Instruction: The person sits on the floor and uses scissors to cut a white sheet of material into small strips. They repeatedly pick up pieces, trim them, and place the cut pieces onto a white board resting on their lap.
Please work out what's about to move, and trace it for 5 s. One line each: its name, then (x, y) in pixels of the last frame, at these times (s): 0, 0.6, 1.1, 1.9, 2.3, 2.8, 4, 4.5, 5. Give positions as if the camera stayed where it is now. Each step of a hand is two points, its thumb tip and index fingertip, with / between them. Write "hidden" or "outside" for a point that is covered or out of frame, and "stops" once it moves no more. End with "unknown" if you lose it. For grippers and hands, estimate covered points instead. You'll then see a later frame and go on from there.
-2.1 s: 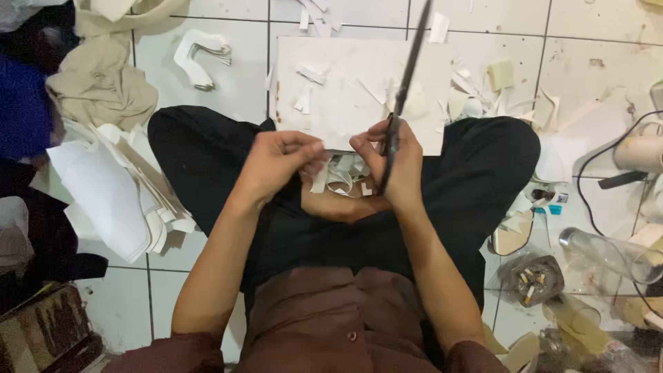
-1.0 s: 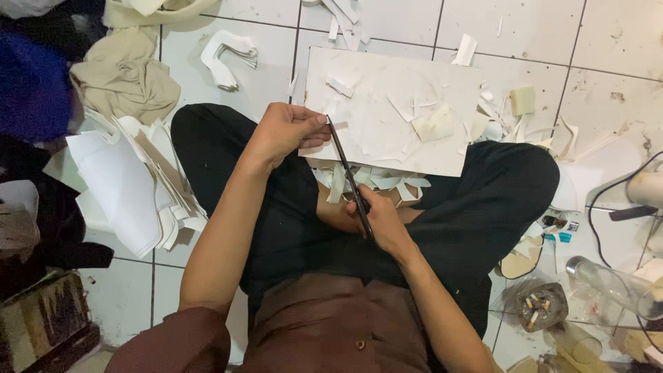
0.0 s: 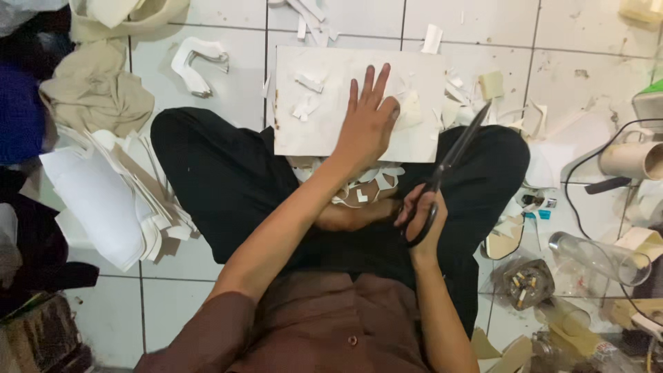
large black scissors: (440, 171) (440, 190) (446, 188) (453, 188) (444, 186) (442, 182) (455, 162) (461, 182) (439, 202)
white sheet with curved edge: hidden hidden hidden hidden hidden hidden (389, 200) (396, 209) (350, 135)
left hand: (396, 111)/(391, 115) (380, 201)/(375, 199) (393, 205)/(384, 209) (355, 206)/(353, 207) (357, 179)/(352, 172) (350, 186)/(347, 183) (384, 227)/(374, 204) (386, 173)/(387, 170) (323, 113)/(332, 104)
right hand: (430, 193)/(412, 198) (434, 204)/(414, 212) (433, 200)/(415, 209) (444, 200)/(420, 206) (431, 194)/(416, 204) (425, 193)/(413, 203) (400, 198)/(419, 194) (383, 205)/(414, 199) (376, 222)/(403, 216)

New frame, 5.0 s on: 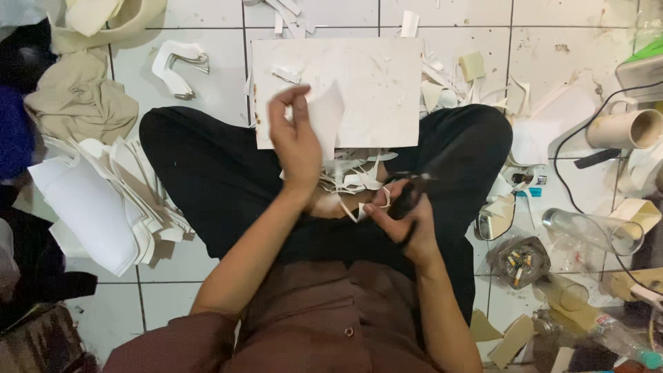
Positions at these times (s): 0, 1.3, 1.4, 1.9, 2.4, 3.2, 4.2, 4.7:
large black scissors: (423, 181) (481, 139) (526, 151) (392, 182) (384, 187) (384, 183) (470, 134) (457, 157)
white sheet with curved edge: (325, 119) (363, 177) (393, 137) (327, 54) (358, 94) (364, 97) (388, 164) (389, 95)
left hand: (296, 98)/(305, 89) (331, 100)/(353, 95) (297, 86)/(311, 121) (360, 97)/(352, 57) (381, 131)/(378, 94) (387, 135)/(382, 99) (362, 161)/(370, 80) (368, 133)/(363, 96)
right hand: (362, 207)/(388, 199) (386, 190)/(421, 183) (423, 160)/(455, 171) (397, 187)/(360, 192) (374, 239)/(361, 201) (369, 219)/(369, 221) (386, 180)/(403, 172) (419, 197)/(400, 174)

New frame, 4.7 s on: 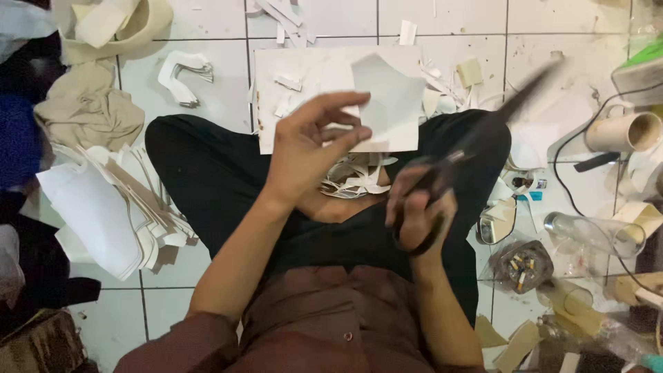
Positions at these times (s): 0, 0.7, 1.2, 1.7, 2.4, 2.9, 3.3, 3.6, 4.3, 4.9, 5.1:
large black scissors: (456, 157) (378, 195) (381, 197) (381, 201) (383, 197) (384, 185) (372, 176) (384, 189) (415, 182) (422, 161) (440, 140)
white sheet with curved edge: (388, 98) (400, 89) (403, 89) (406, 113) (404, 126) (403, 134) (356, 109) stops
narrow white strip: hidden hidden hidden hidden hidden hidden (344, 113) (351, 122) (411, 113) hidden hidden
left hand: (369, 135)/(363, 100) (372, 134)/(372, 90) (374, 137)/(374, 90) (376, 137)/(375, 89) (379, 152)/(379, 99) (382, 159)/(380, 108) (347, 135)/(342, 89) (351, 120)/(355, 130) (401, 116)/(410, 123) (398, 105)/(397, 124) (375, 150)/(383, 146)
right hand: (419, 196)/(400, 176) (370, 241)/(367, 225) (367, 223)/(367, 228) (361, 232)/(370, 234) (360, 223)/(370, 233) (369, 226)/(367, 225) (365, 191)/(370, 212) (371, 226)/(377, 217) (401, 216)/(410, 213) (403, 185)/(407, 193) (392, 166)/(406, 166)

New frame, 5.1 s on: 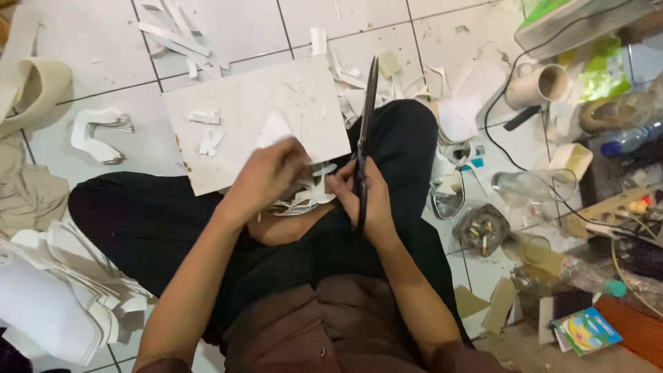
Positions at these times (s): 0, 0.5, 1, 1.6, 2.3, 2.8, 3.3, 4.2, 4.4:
large black scissors: (363, 143) (377, 157) (323, 124) (276, 212) (260, 203) (266, 201) (264, 197) (275, 213) (272, 210)
white sheet with curved edge: (276, 131) (302, 128) (290, 133) stops
narrow white strip: hidden hidden (272, 184) (212, 148) (214, 153) (220, 154) (220, 147) (222, 167) (222, 164)
left hand: (303, 168)/(311, 162) (317, 129)/(312, 132) (258, 192)/(263, 180) (198, 159)/(206, 151) (204, 155)/(211, 157) (214, 154)/(220, 155) (216, 153)/(221, 153) (216, 162)/(219, 165) (211, 163)/(219, 164)
right hand: (324, 179)/(339, 174) (350, 178)/(356, 184) (282, 173)/(301, 159) (271, 241)/(284, 234) (256, 235)/(279, 229) (260, 226)/(280, 225) (257, 218)/(284, 223) (273, 240)/(292, 235) (271, 242)/(291, 237)

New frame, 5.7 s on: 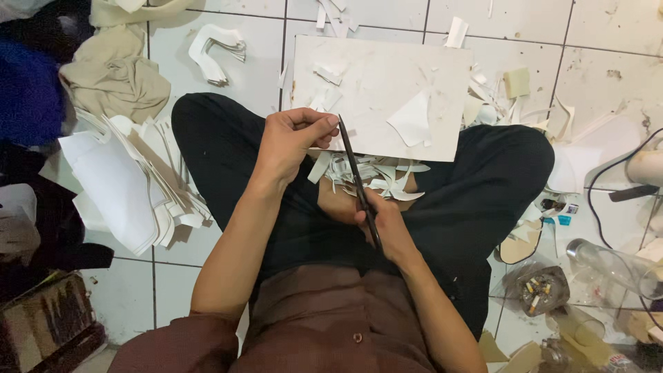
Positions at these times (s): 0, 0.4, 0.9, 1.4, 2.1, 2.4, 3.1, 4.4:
large black scissors: (359, 184) (352, 178) (350, 169) (389, 185) (447, 190) (513, 147) (405, 210) (419, 197)
white sheet with curved edge: (410, 120) (410, 120) (410, 120) (410, 120) (393, 116) (430, 155) (444, 93) (453, 111)
narrow white strip: (337, 120) (328, 114) (325, 107) hidden hidden hidden hidden hidden
left hand: (335, 118)/(333, 119) (328, 113)/(324, 114) (324, 107)/(322, 107) (334, 194)/(327, 199) (412, 138)/(398, 134) (407, 170)/(387, 146) (413, 125)/(416, 93) (420, 142)/(421, 108)
right hand: (353, 213)/(360, 215) (347, 201)/(357, 206) (343, 190)/(357, 205) (377, 205)/(380, 215) (422, 209)/(419, 206) (432, 168)/(462, 165) (398, 255)/(381, 218) (403, 242)/(395, 227)

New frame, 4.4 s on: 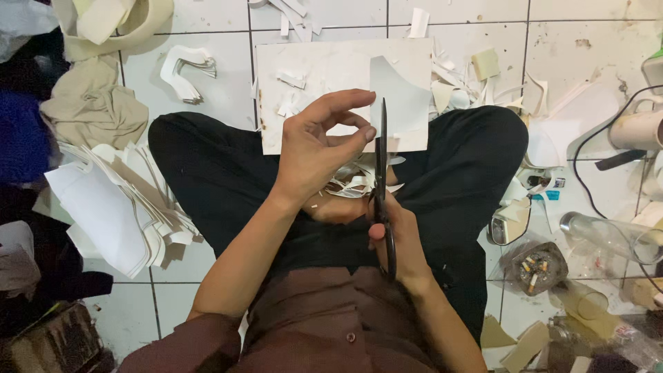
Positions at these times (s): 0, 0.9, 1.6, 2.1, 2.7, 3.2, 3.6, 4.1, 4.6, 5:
large black scissors: (381, 186) (383, 186) (385, 184) (383, 179) (376, 185) (385, 183) (397, 180) (354, 197) (328, 192) (325, 180)
white sheet with curved edge: (400, 98) (403, 125) (403, 130) (394, 114) stops
narrow white strip: hidden hidden hidden (343, 103) (354, 123) (366, 122) (343, 108) (326, 121) (300, 131) (292, 121)
left hand: (373, 132)/(368, 99) (380, 141)/(372, 102) (381, 147)/(378, 109) (345, 111)/(339, 82) (344, 129)/(352, 132) (359, 128)/(365, 132) (333, 120)/(343, 96) (310, 131)/(316, 117) (289, 137)/(293, 137) (288, 124)/(290, 127)
right hand: (366, 232)/(365, 219) (374, 230)/(363, 213) (373, 223)/(368, 217) (369, 216)/(374, 219) (366, 234)/(375, 213) (371, 227)/(384, 219) (383, 225)/(385, 215) (349, 241)/(355, 221) (320, 223)/(338, 215) (317, 208)/(335, 204)

